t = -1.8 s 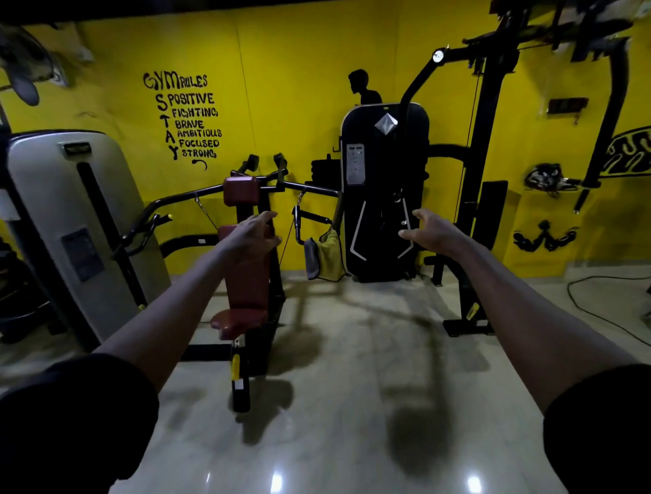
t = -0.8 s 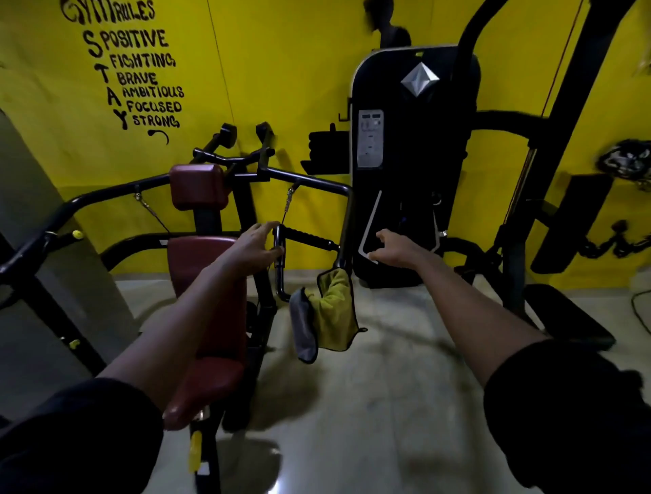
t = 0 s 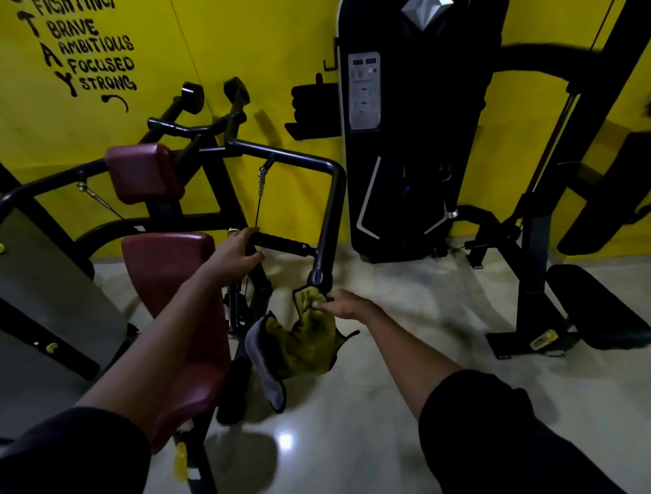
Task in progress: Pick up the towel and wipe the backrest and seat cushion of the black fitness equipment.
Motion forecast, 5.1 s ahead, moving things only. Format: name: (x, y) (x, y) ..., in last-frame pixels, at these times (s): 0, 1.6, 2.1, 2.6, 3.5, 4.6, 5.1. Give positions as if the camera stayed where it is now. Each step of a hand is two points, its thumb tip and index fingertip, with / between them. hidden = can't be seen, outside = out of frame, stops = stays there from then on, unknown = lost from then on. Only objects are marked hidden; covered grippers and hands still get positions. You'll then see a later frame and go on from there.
yellow-green towel with grey backing: (300, 344) (614, 163) (647, 124) (627, 150) (642, 138) (624, 169) (619, 186)
left hand: (263, 253)/(257, 228) (546, 167)/(543, 161) unknown
right hand: (309, 306)/(317, 309) (633, 106)/(627, 109) outside outside outside outside outside

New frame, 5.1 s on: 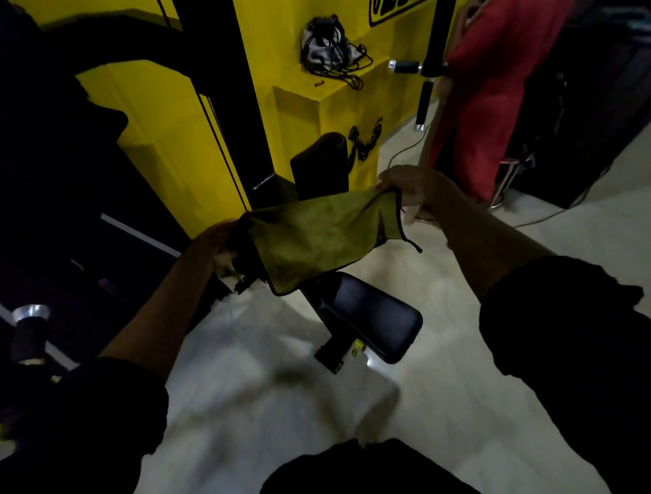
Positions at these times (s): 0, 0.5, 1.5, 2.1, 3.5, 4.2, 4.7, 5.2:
yellow-green towel with grey backing: (320, 236) (338, 240) (334, 251) (321, 211) (336, 151) (345, 157) (347, 179) (347, 208)
left hand: (239, 229)/(246, 226) (267, 234)/(257, 235) (323, 225)/(318, 206) (293, 184)/(319, 196) (299, 170)/(296, 168) (306, 178)/(286, 176) (320, 186)/(291, 186) (324, 193)/(292, 195)
right hand: (376, 192)/(377, 191) (401, 193)/(400, 192) (331, 219)/(333, 210) (324, 234)/(317, 205) (342, 161)/(343, 132) (349, 153)/(341, 139) (350, 172)/(340, 165) (351, 199)/(341, 194)

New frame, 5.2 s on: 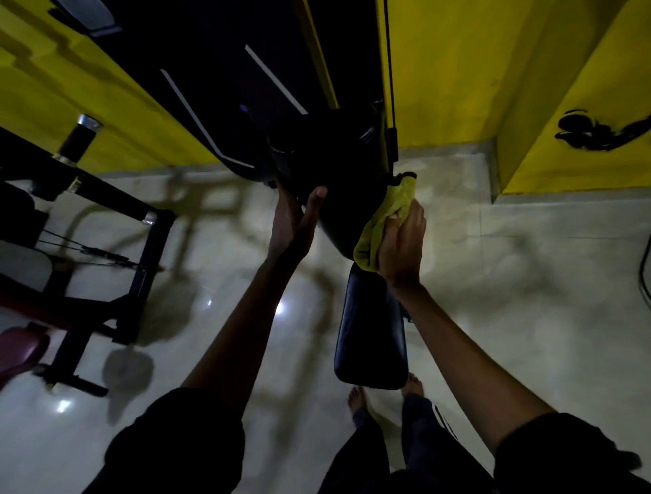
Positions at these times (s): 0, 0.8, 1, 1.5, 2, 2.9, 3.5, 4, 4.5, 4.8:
yellow-green towel with grey backing: (384, 222) (391, 254) (384, 260) (387, 267) (378, 277) (370, 241) (338, 197) (324, 182) (342, 211) (350, 215)
left hand: (322, 188)/(288, 161) (342, 220)/(315, 195) (346, 225)/(318, 198) (355, 237)/(322, 209) (352, 238)/(318, 210) (319, 228)/(311, 207) (306, 234)/(312, 213) (321, 251)/(316, 217) (325, 267)/(317, 233) (334, 301)/(326, 277)
right hand: (395, 217)/(403, 198) (403, 234)/(400, 235) (396, 247)/(394, 245) (402, 250)/(402, 249) (401, 249)/(380, 258) (375, 235)/(392, 222) (315, 194)/(315, 164) (297, 194)/(277, 156) (330, 225)/(298, 205) (334, 238)/(310, 219)

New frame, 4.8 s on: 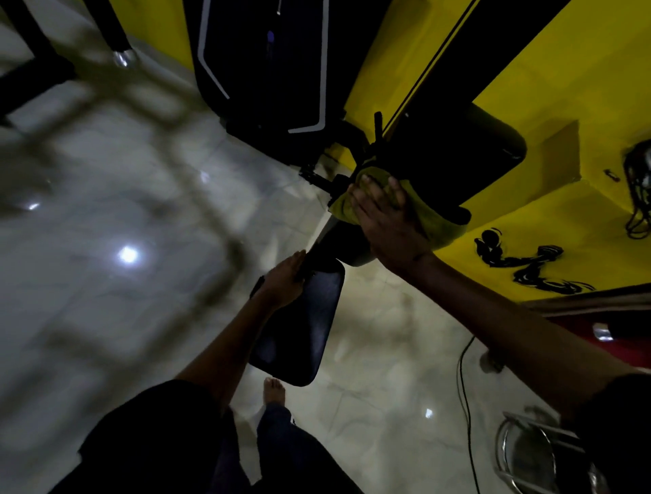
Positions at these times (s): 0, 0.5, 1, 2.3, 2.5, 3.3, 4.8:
yellow-green towel with grey backing: (397, 209) (365, 230) (353, 244) (368, 267) (374, 271) (358, 274) (326, 307)
left hand: (303, 278)/(302, 252) (300, 329)/(290, 304) (292, 335)/(287, 308) (291, 269)/(295, 261) (324, 218)/(328, 204) (343, 219)/(341, 211) (281, 324)/(275, 303)
right hand: (368, 221)/(351, 190) (347, 248)/(331, 227) (330, 260)/(317, 246) (360, 276)/(338, 258) (361, 276)/(346, 260) (380, 261)/(382, 258) (323, 295)/(328, 290)

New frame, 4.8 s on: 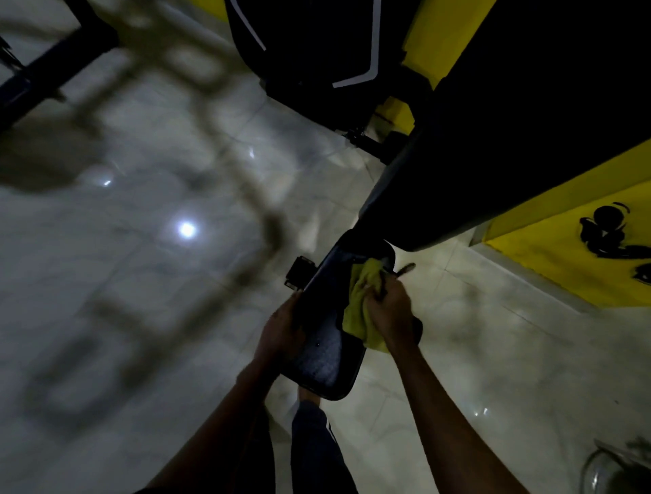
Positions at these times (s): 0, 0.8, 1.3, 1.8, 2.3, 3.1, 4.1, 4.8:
yellow-green towel with grey backing: (368, 304) (363, 274) (358, 265) (368, 265) (370, 297) (356, 309) (326, 287) (334, 322)
left hand: (307, 323)/(303, 294) (293, 343)/(294, 320) (302, 328)/(299, 306) (312, 318)/(309, 287) (310, 319)/(307, 288) (282, 346)/(279, 319) (249, 358)/(261, 347) (251, 347)/(265, 330)
right hand: (364, 288)/(372, 280) (335, 264)/(343, 244) (331, 256)/(346, 239) (345, 252)/(361, 240) (369, 276)/(395, 272) (326, 297)/(339, 274) (290, 287)/(309, 279) (310, 307)/(332, 290)

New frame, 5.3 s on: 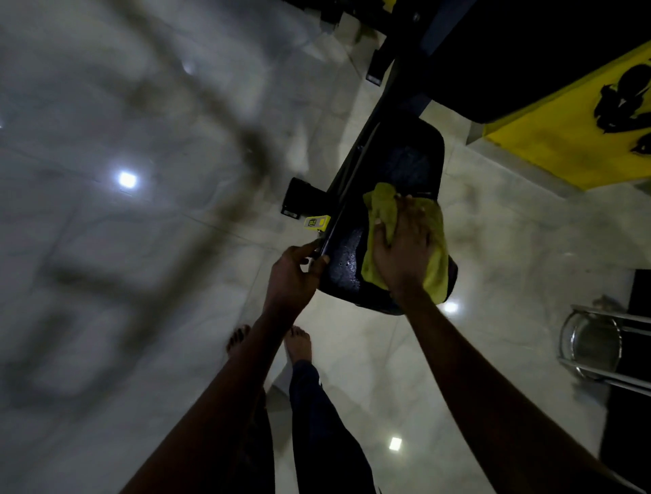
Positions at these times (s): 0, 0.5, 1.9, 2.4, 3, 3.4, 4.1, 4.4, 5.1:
yellow-green towel with grey backing: (407, 244) (414, 247) (364, 306) (396, 295) (359, 262) (352, 287) (368, 322) (350, 308) (337, 324)
left hand: (324, 255)/(321, 238) (326, 249)/(331, 219) (307, 252)/(331, 220) (299, 284)/(318, 250) (262, 281)/(273, 265) (253, 236)/(268, 226) (320, 252)/(325, 237) (320, 260)/(324, 239) (286, 211)/(289, 182)
right hand: (380, 223)/(402, 200) (416, 233)/(434, 215) (377, 300)/(402, 303) (385, 270)/(405, 254) (319, 265)/(321, 236) (321, 300)/(310, 275) (350, 328)/(379, 302) (365, 310)/(393, 304) (381, 285)/(373, 278)

